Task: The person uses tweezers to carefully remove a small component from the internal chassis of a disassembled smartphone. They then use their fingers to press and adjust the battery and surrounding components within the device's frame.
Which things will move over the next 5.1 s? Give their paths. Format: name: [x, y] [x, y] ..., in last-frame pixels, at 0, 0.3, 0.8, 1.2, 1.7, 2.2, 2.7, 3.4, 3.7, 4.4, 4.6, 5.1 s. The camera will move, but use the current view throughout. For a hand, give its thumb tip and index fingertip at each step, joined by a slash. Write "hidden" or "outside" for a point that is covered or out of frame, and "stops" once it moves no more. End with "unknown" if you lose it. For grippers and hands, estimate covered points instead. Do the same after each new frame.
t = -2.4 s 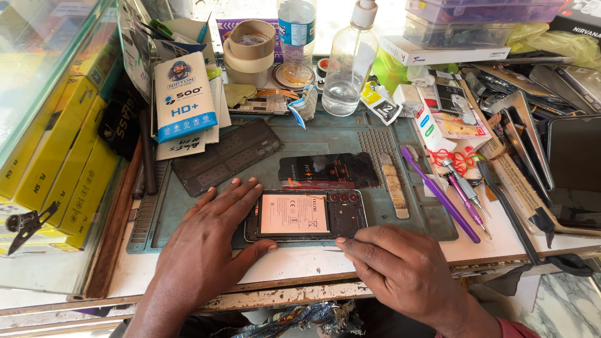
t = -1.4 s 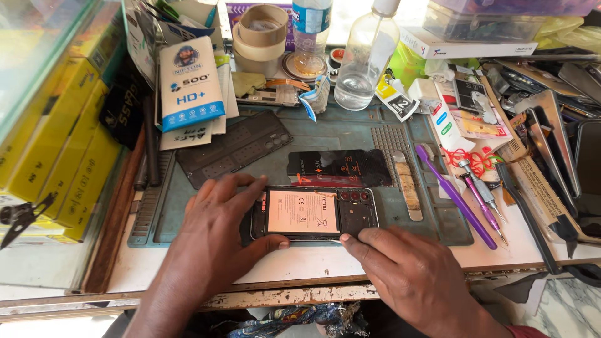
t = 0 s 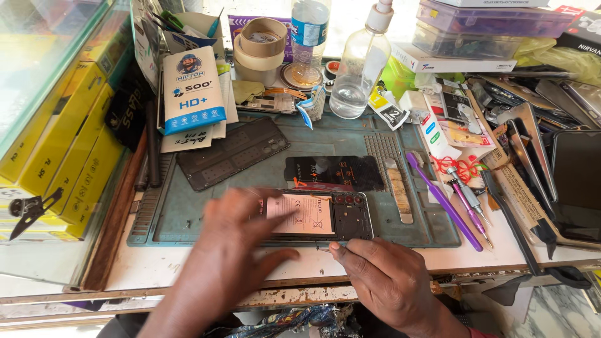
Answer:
metal tweezers: [325, 250] [326, 251] [333, 250] [324, 238] [319, 238] [315, 238] [316, 240] [311, 241] [310, 239] [316, 243] [315, 242] [312, 240]
left hand: [294, 258]/[295, 212] [311, 248]/[309, 243] [272, 235]/[267, 233] [195, 210]/[180, 218] [213, 222]/[223, 187] [251, 235]/[255, 180] [252, 238]/[249, 187] [252, 239]/[255, 183] stops
right hand: [345, 260]/[335, 245] [339, 257]/[338, 247] [343, 255]/[343, 236] [342, 253]/[336, 235] [338, 251]/[331, 236] [347, 254]/[331, 238] [343, 250]/[328, 236] [342, 254]/[323, 237] [343, 256]/[321, 238] [331, 252]/[329, 242] [330, 253]/[327, 240] [334, 254]/[323, 239]

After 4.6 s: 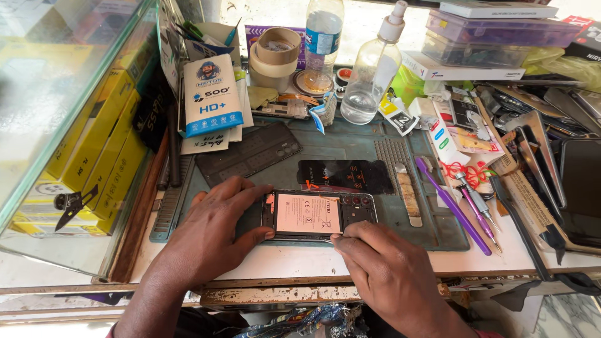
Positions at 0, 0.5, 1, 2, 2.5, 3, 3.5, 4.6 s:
metal tweezers: [328, 242] [325, 241] [328, 238] [324, 241] [327, 244] [331, 238] [333, 238] [325, 266]
left hand: [267, 237]/[269, 180] [265, 238]/[266, 184] [270, 235]/[268, 185] [266, 238]/[270, 181] [317, 248]/[313, 240] [308, 238]/[317, 233] [263, 232]/[263, 231] [310, 277]/[311, 270]
right hand: [343, 253]/[340, 241] [346, 255]/[336, 240] [347, 252]/[341, 239] [343, 249]/[334, 240] [340, 253]/[338, 241] [345, 247]/[343, 237] [344, 248]/[346, 237] [334, 272]/[335, 257]

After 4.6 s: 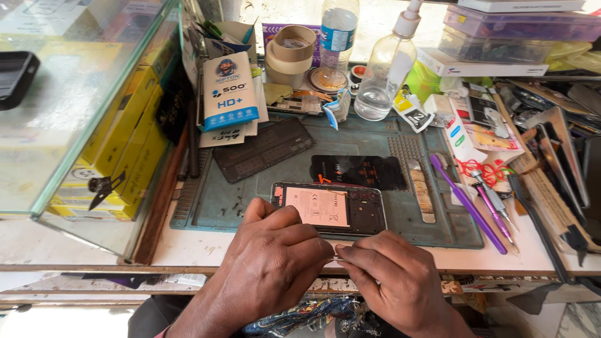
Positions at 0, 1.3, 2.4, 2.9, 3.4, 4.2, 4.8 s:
metal tweezers: [335, 256] [335, 232] stops
left hand: [321, 265]/[322, 259] [284, 237]/[268, 183] stops
right hand: [344, 263]/[344, 248] [361, 248]/[348, 229] [357, 244]/[342, 229] [353, 244]/[347, 230] stops

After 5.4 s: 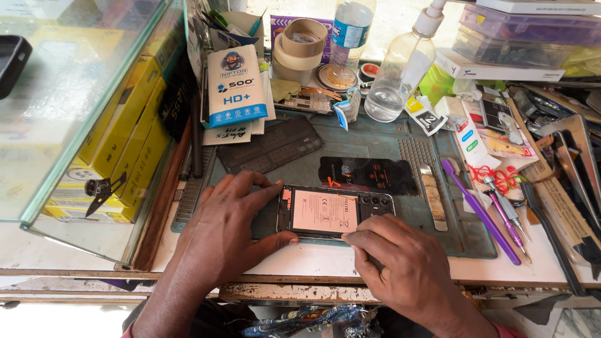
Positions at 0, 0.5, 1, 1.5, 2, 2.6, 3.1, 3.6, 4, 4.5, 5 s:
left hand: [292, 244]/[280, 184] [292, 243]/[280, 183] [338, 250]/[337, 239] [334, 240]/[324, 233] [241, 201]/[251, 172] [275, 230]/[280, 185] [276, 230]/[281, 189] [277, 233]/[282, 193] [277, 233]/[280, 191] [325, 259]/[326, 222] [270, 208]/[265, 210]
right hand: [356, 248]/[352, 238] [358, 249]/[357, 239] [358, 247]/[360, 239] [357, 248]/[359, 239] [356, 245]/[357, 236] [359, 249]/[353, 234] [357, 251]/[344, 235] [354, 249]/[341, 236] [346, 243]/[343, 235] [345, 246]/[346, 231] [350, 238]/[350, 226]

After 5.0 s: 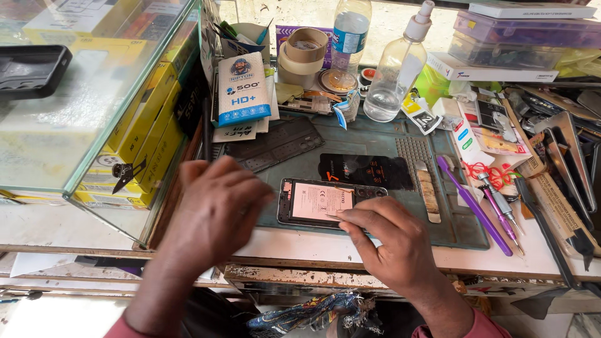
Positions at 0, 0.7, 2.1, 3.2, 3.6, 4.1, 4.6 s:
metal tweezers: [335, 219] [396, 251] [373, 237] [386, 227] [385, 228] [390, 226] [398, 220]
left hand: [270, 197]/[266, 199] [271, 217]/[269, 183] [290, 237]/[287, 179] [309, 227]/[303, 226] [312, 217]/[300, 228] [330, 228]/[328, 223] [259, 195]/[258, 194]
right hand: [344, 226]/[344, 214] [401, 229]/[390, 207] [350, 243]/[347, 230] [362, 221]/[356, 207] [360, 221]/[357, 204] [363, 215]/[360, 199] [376, 211]/[371, 197]

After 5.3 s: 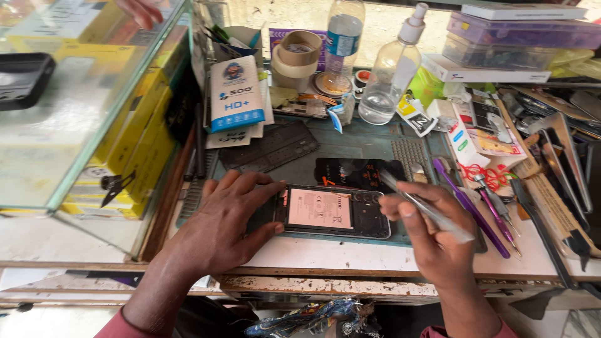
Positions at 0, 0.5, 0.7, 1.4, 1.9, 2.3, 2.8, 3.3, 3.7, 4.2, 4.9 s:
metal tweezers: [425, 207] [451, 210] [436, 231] [383, 235] [372, 234] [384, 236] [380, 235] [374, 234] [381, 234] [371, 235] [366, 236]
left hand: [275, 229]/[278, 186] [311, 241]/[304, 181] [326, 239]/[312, 180] [328, 234]/[316, 179] [322, 238]/[315, 182] [323, 235]/[318, 179] [329, 235]/[317, 178] [326, 235]/[318, 178] [326, 237]/[317, 179] [325, 239]/[317, 179] [320, 242]/[314, 183]
right hand: [403, 209]/[402, 185] [452, 226]/[447, 203] [427, 236]/[421, 213] [403, 246]/[395, 231] [404, 245]/[386, 233] [402, 248]/[395, 233] [401, 249]/[392, 233] [401, 246]/[386, 231] [399, 244]/[391, 232] [399, 252]/[384, 231] [394, 248]/[375, 229]

